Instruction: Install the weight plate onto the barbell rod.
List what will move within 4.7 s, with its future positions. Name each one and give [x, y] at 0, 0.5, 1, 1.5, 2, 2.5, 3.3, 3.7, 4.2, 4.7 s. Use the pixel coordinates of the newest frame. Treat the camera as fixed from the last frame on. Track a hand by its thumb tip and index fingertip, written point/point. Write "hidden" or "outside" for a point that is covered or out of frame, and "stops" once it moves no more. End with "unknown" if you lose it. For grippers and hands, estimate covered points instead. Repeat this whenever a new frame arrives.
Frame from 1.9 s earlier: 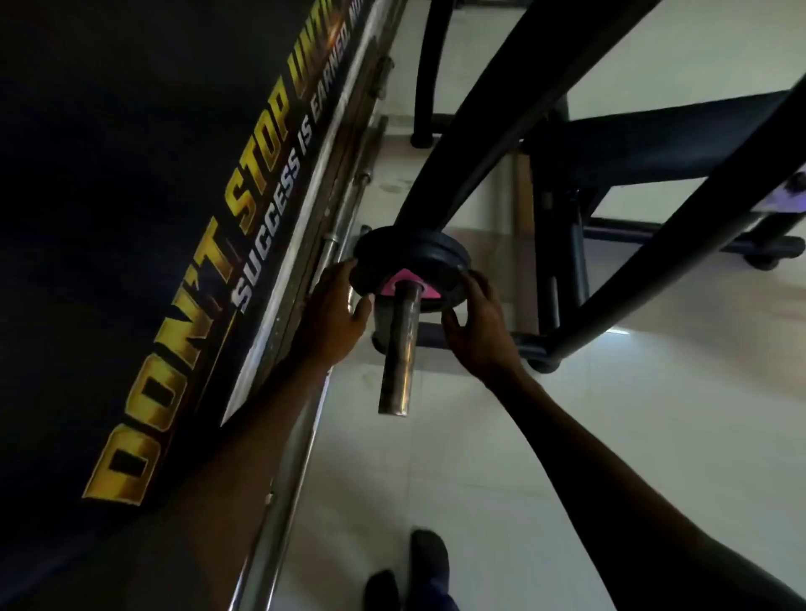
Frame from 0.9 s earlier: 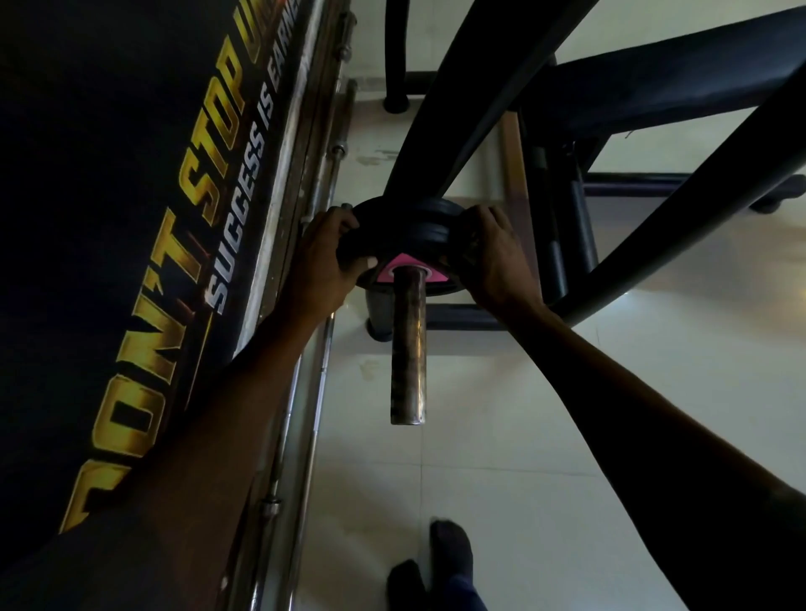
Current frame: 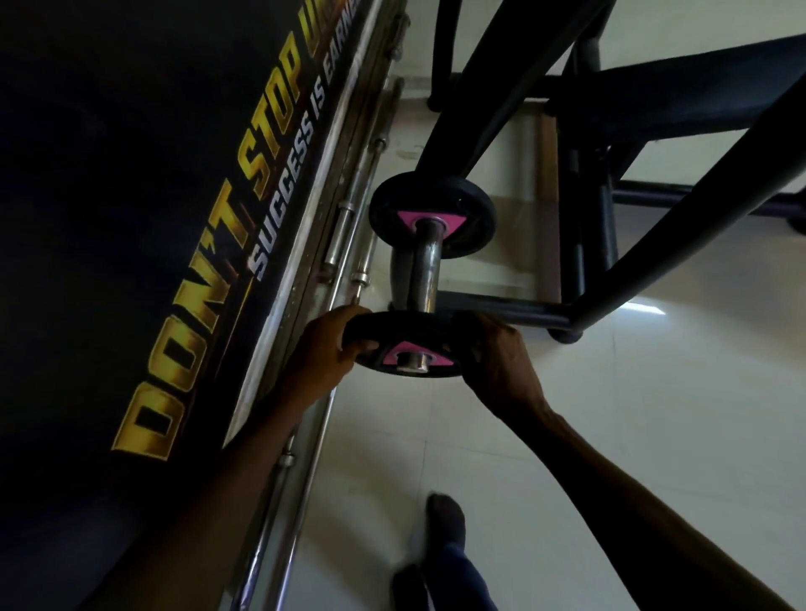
black weight plate with pink triangle: [411, 346] [467, 486] hidden hidden hidden hidden outside outside outside outside
left hand: [379, 338]/[369, 317] [417, 483]/[401, 441] unknown
right hand: [461, 348]/[455, 339] [540, 494]/[543, 465] unknown

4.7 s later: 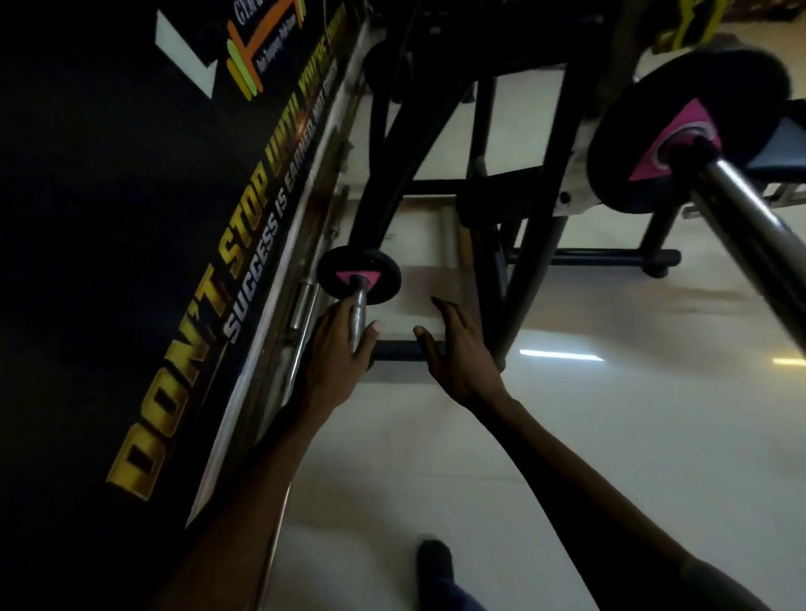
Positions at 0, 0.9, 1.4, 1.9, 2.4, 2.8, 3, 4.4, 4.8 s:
black weight plate with pink triangle: [359, 276] [356, 272] [353, 306] [343, 392] [469, 494] [754, 476] outside [730, 181] [688, 145]
left hand: [378, 325]/[360, 295] [338, 266]/[333, 255] [327, 300]/[327, 289] [316, 383]/[315, 367] [421, 476]/[410, 433] [710, 442]/[683, 386] outside/[800, 334] [726, 173]/[720, 92] [669, 133]/[672, 63]
right hand: [418, 327]/[435, 295] [374, 262]/[376, 256] [373, 292]/[370, 289] [364, 386]/[365, 371] [554, 527]/[534, 456] outside outside [771, 162]/outside [727, 119]/[769, 60]

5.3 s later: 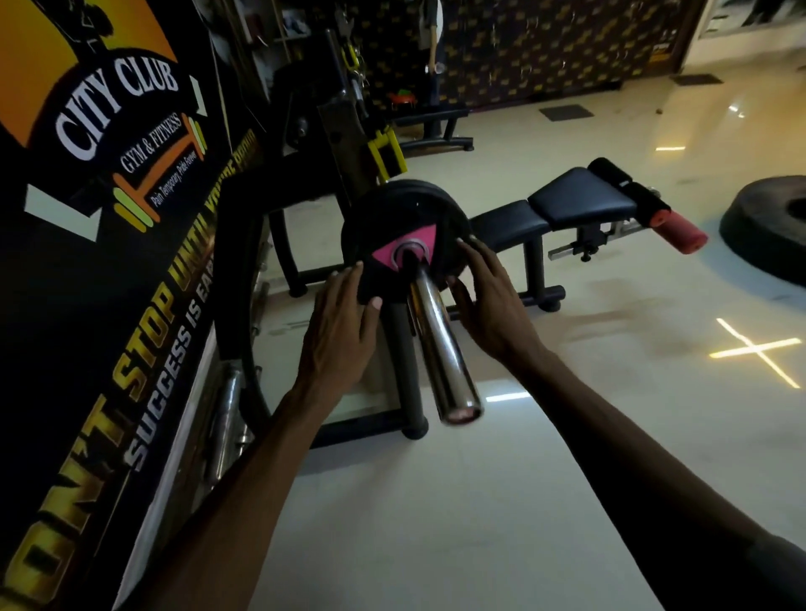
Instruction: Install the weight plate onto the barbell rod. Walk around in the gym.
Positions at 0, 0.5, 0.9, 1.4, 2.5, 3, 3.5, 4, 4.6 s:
left hand: [375, 299]/[355, 263] [469, 605]/[437, 530] outside/[633, 529] outside/[789, 408] outside outside [804, 71]/[784, 68] [712, 58]/[694, 57] [610, 52]/[593, 53]
right hand: [451, 282]/[461, 241] [573, 610]/[600, 544] outside outside outside outside outside [736, 54]/[735, 50] [621, 49]/[616, 46]

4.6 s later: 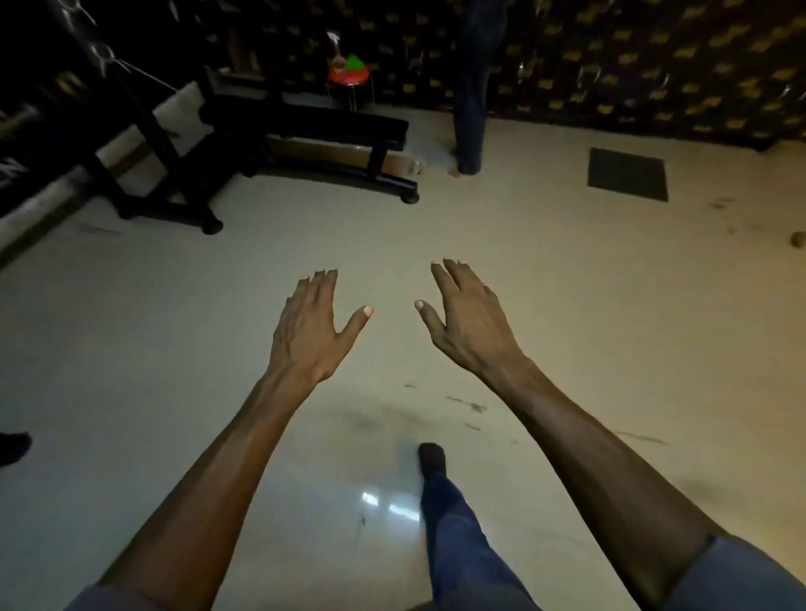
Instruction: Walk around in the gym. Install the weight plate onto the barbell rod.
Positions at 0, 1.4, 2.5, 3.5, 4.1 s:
left hand: [365, 305]/[328, 269] [28, 89]/outside outside outside outside
right hand: [424, 300]/[440, 265] [49, 81]/[40, 67] outside outside outside

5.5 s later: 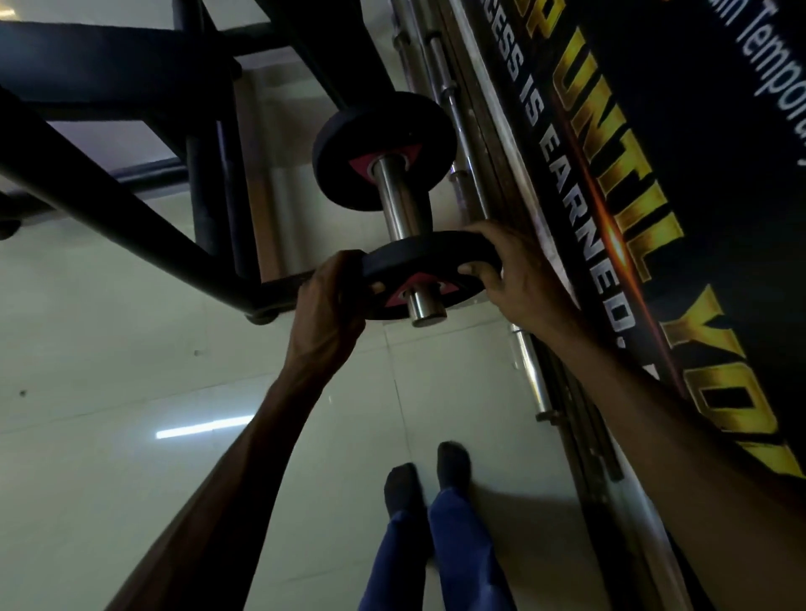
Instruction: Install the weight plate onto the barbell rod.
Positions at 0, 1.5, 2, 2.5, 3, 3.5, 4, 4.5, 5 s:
black weight plate with red triangle: [422, 278] hidden hidden hidden hidden outside outside outside outside

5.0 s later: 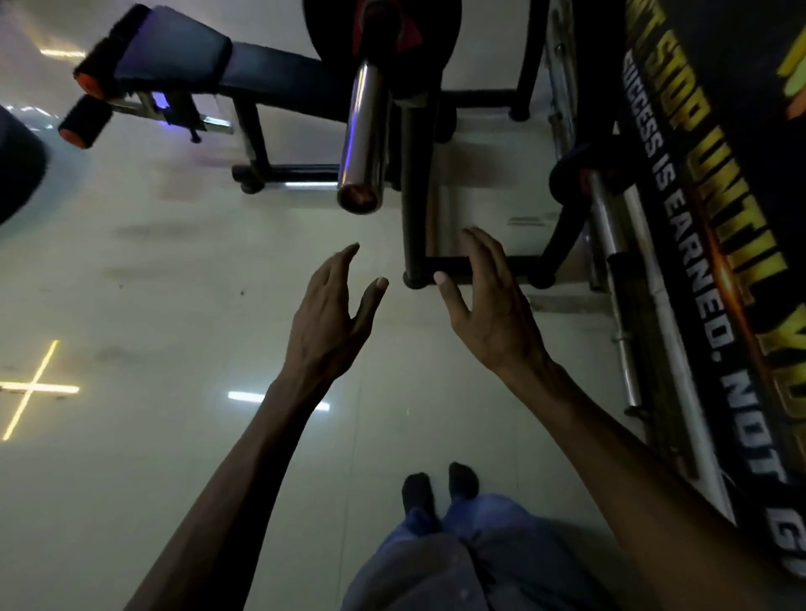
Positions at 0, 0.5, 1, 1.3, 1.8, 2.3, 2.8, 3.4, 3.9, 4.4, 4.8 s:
black weight plate with red triangle: [592, 175] [592, 175] [592, 175] [596, 175] [585, 183] [593, 219] [605, 289] [544, 283] [429, 249] [375, 211] [378, 192]
left hand: [381, 281]/[352, 243] [558, 257]/[531, 228] [620, 173]/[598, 150] [596, 168]/[594, 145] [588, 159]/[577, 156] [592, 200]/[582, 193] [596, 265]/[592, 250] [534, 249]/[522, 230] [377, 232]/[369, 201] [279, 171]/[278, 142] [278, 136]/[279, 116]
right hand: [441, 271]/[465, 227] [606, 266]/[635, 237] [666, 190]/[674, 168] [648, 166]/[662, 143] [634, 164]/[637, 159] [646, 195]/[647, 189] [667, 265]/[669, 257] [648, 246]/[654, 217] [531, 186]/[534, 144] [428, 148]/[444, 118] [416, 129]/[436, 95]

